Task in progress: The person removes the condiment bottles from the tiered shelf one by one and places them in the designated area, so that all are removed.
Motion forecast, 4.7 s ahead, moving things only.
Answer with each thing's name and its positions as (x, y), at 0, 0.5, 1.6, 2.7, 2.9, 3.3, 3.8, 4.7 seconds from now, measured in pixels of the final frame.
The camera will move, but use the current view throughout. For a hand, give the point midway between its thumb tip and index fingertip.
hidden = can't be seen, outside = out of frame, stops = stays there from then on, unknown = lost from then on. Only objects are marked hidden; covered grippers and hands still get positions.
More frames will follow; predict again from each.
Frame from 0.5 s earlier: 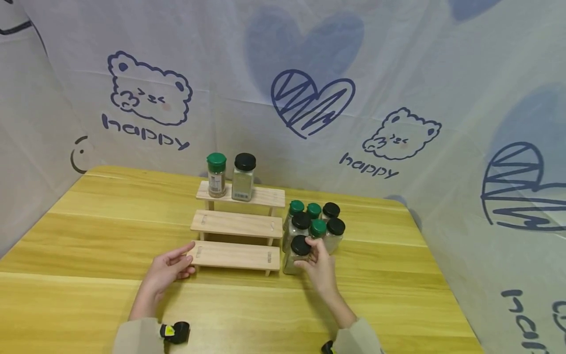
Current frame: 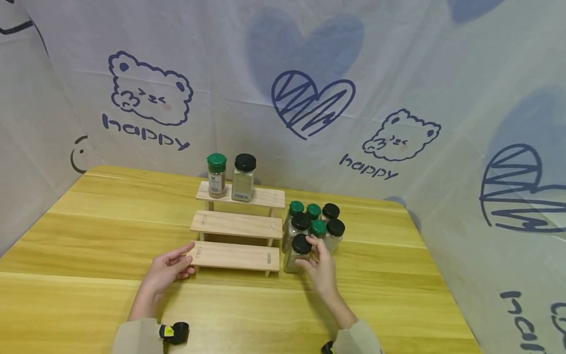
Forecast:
right hand: (298, 245) (299, 244) (296, 246) (272, 236) (268, 231) (261, 225) (255, 212) (244, 178)

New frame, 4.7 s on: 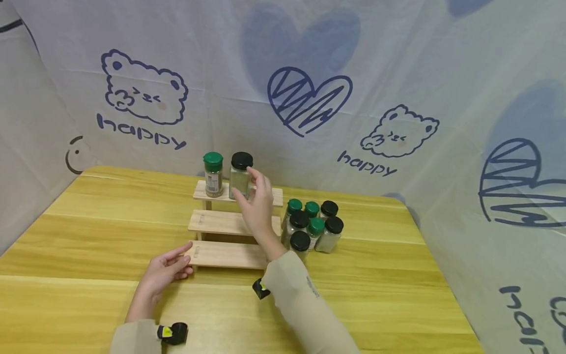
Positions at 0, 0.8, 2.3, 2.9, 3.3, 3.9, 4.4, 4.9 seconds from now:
black-lidded square jar of pale spice: (240, 177) (240, 177) (245, 180) (254, 192) (261, 201) (269, 215) (275, 227) (282, 239)
right hand: (241, 177) (241, 163) (248, 167) (257, 179) (265, 187) (273, 201) (279, 213) (286, 226)

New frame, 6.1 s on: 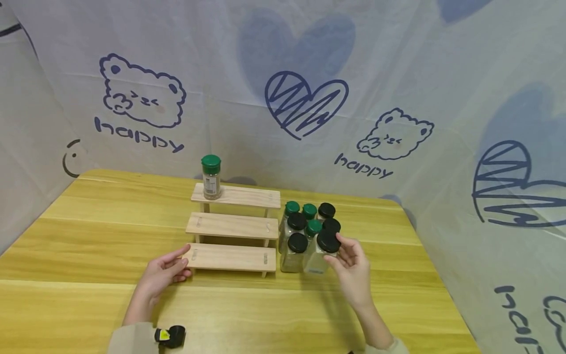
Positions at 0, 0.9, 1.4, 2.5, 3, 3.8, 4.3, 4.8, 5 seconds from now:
right hand: (326, 243) (319, 246) (317, 246) (316, 245) (321, 243) (309, 244) (287, 239) (264, 232) (257, 226)

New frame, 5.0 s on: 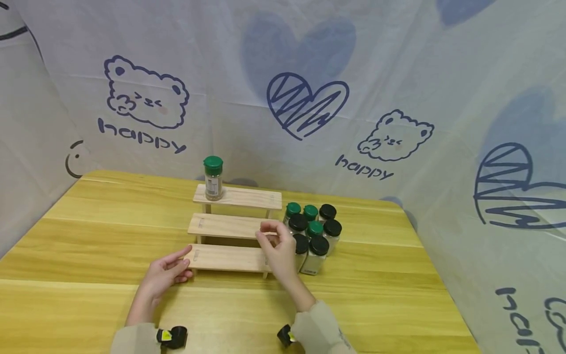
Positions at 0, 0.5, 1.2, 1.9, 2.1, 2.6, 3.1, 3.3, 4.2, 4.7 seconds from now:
green-capped spice bottle with white label: (213, 179) (213, 179) (213, 179) (213, 178) (214, 179) (218, 181) (230, 188) (237, 192) (264, 221) (285, 242)
right hand: (258, 226) (244, 203) (226, 180) (215, 170) (216, 171) (221, 172) (234, 177) (243, 180) (271, 208) (292, 227)

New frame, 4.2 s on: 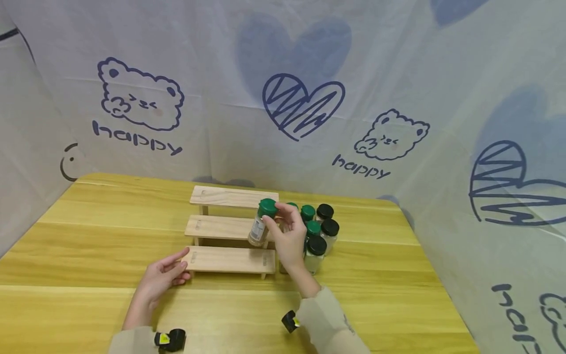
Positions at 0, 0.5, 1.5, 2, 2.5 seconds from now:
green-capped spice bottle with white label: (262, 222) (282, 243) (331, 262) (332, 258) (330, 255)
right hand: (269, 210) (290, 228) (336, 249) stops

